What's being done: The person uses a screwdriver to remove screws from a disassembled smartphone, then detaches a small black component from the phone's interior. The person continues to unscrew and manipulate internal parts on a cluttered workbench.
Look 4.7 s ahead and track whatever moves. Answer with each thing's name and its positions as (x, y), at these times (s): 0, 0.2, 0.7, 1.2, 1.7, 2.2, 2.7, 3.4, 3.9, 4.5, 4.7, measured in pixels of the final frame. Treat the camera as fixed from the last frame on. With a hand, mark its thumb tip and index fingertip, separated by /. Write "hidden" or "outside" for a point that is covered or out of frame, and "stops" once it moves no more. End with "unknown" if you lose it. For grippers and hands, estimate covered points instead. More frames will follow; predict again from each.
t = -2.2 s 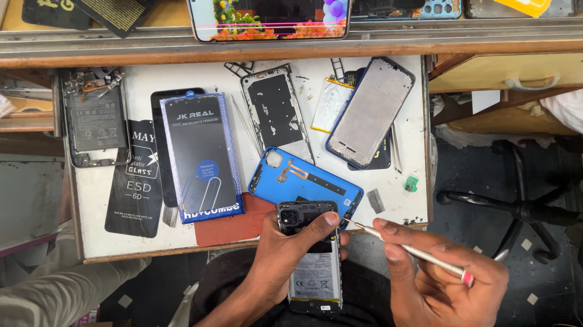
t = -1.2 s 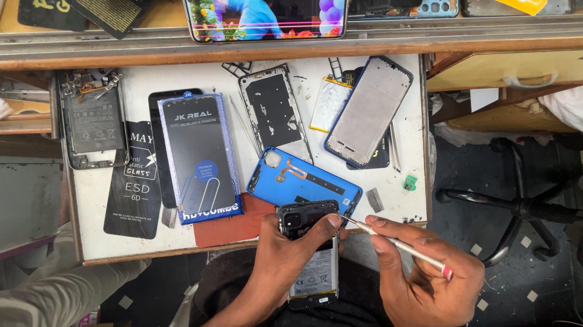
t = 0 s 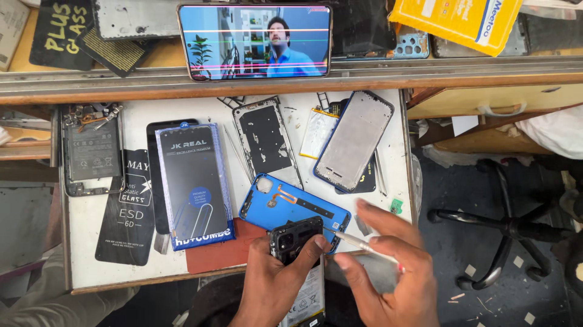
opened black smartphone with exposed battery: (302, 275) (301, 275) (296, 276) (296, 277) (295, 279) (286, 277) (289, 278) (292, 283) (302, 290) stops
silver screwdriver with red cap: (366, 247) (368, 245) (361, 248) (361, 248) (372, 251) (398, 236) (369, 240) (391, 251) (384, 245) stops
left hand: (320, 241)/(323, 242) (320, 241)/(325, 244) (317, 240)/(319, 244) (316, 240)/(320, 249) (318, 241)/(323, 247) (302, 236)/(305, 232) (305, 234)/(306, 236) (314, 244)/(321, 241) (325, 251)/(332, 247) stops
right hand: (346, 258)/(381, 243) (343, 244)/(381, 230) (346, 247)/(371, 238) (347, 246)/(377, 244) (360, 247)/(394, 246) (385, 232)/(415, 234) (356, 240)/(377, 230) (383, 244)/(417, 241) (378, 240)/(407, 230) stops

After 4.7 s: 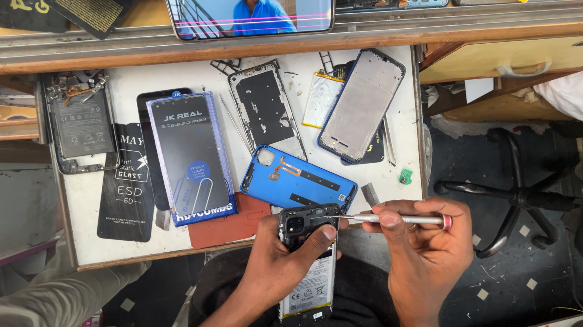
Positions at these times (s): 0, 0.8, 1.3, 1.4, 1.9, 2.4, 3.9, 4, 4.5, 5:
opened black smartphone with exposed battery: (307, 266) (307, 265) (304, 266) (304, 267) (301, 272) (283, 282) (322, 285) stops
silver screwdriver with red cap: (392, 219) (392, 221) (372, 241) (371, 239) (368, 224) (390, 227) (371, 230) stops
left hand: (333, 228)/(340, 225) (332, 228)/(339, 225) (329, 230)/(333, 233) (328, 228)/(334, 231) (326, 230)/(329, 237) (302, 237)/(308, 235) (347, 241)/(357, 237) stops
right hand: (388, 210)/(419, 201) (385, 216)/(422, 207) (344, 239)/(387, 233) (343, 251)/(377, 237) (337, 227)/(379, 200) (382, 226)/(407, 220) (369, 234)/(399, 218) stops

